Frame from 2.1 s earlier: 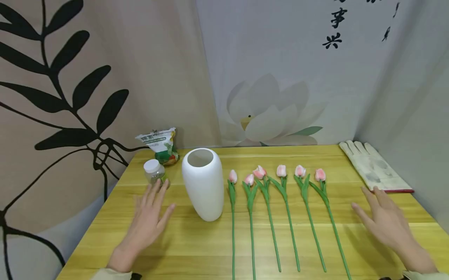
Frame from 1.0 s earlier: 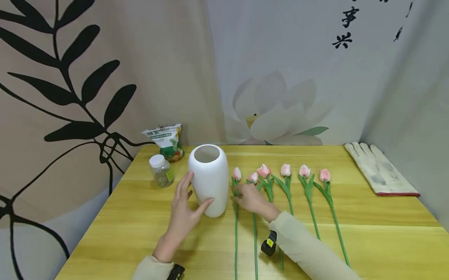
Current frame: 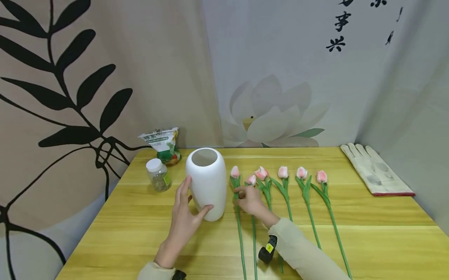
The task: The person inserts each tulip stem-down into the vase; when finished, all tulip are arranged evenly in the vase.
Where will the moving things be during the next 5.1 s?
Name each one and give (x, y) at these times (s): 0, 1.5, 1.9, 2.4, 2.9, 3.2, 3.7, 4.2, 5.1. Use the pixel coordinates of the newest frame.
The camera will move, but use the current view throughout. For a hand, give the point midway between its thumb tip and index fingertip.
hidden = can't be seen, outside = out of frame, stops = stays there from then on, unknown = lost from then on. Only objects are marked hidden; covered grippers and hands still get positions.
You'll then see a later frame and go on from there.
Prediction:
pink tulip: (237, 202) (262, 58) (224, 105) (210, 130) (199, 139) (193, 142) (189, 142) stops
right hand: (230, 196) (254, 56) (216, 111) (205, 151) (203, 160) (203, 158) (225, 158) (245, 189) (241, 205)

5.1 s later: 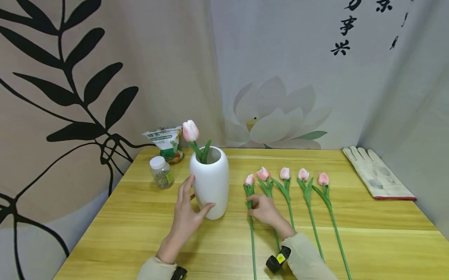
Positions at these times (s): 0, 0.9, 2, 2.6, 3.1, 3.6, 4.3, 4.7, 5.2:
pink tulip: (250, 210) (255, 174) (270, 70) (229, 114) (211, 135) (207, 140) stops
pink tulip: (269, 192) (269, 192) (269, 192) (269, 192) (269, 192) (269, 192) (269, 192) (269, 192) (269, 203)
right hand: (243, 205) (249, 170) (264, 70) (220, 131) (210, 154) (211, 158) (251, 149) (267, 180) (262, 193)

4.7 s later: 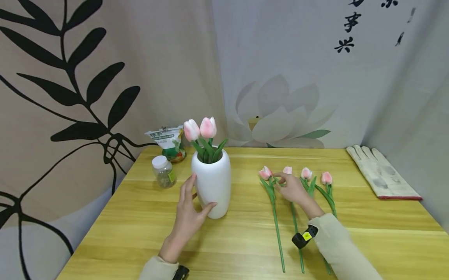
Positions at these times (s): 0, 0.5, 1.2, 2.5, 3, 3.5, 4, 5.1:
pink tulip: (273, 203) (271, 201) (269, 202) (273, 141) (279, 92) (268, 83) (241, 115) (220, 144)
right hand: (269, 179) (264, 192) (261, 191) (267, 136) (274, 87) (266, 76) (234, 117) (218, 164)

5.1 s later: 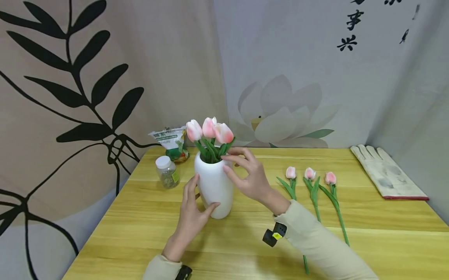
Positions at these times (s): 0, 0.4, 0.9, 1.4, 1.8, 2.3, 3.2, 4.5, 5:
pink tulip: (293, 194) (293, 194) (293, 194) (295, 202) (294, 202) (294, 190) (278, 96) (218, 146) (213, 151)
right hand: (220, 164) (265, 151) (287, 184) (284, 190) (284, 189) (284, 177) (277, 87) (214, 159) (226, 166)

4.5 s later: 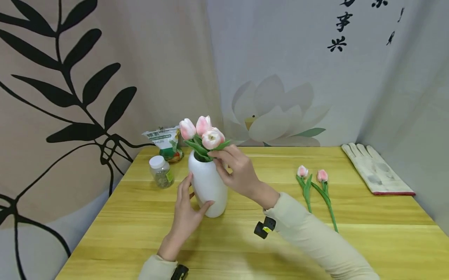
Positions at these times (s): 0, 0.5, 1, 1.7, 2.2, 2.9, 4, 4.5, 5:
pink tulip: (308, 201) (308, 201) (308, 201) (308, 201) (305, 182) (290, 84) (225, 123) (206, 132) (205, 137)
right hand: (209, 158) (221, 165) (301, 183) (298, 192) (295, 171) (284, 81) (215, 136) (205, 153) (207, 164)

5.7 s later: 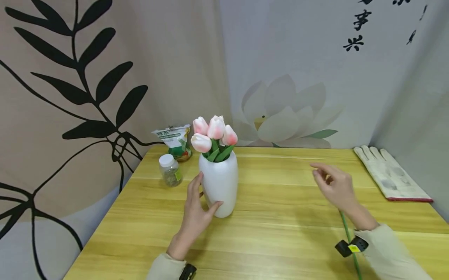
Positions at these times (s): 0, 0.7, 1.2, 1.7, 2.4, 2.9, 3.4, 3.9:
pink tulip: (343, 217) (338, 208) (338, 210) (328, 196) (304, 116) (282, 85) (234, 138) (230, 142)
right hand: (308, 168) (329, 196) (327, 199) (317, 183) (294, 100) (278, 70) (228, 139) (223, 156)

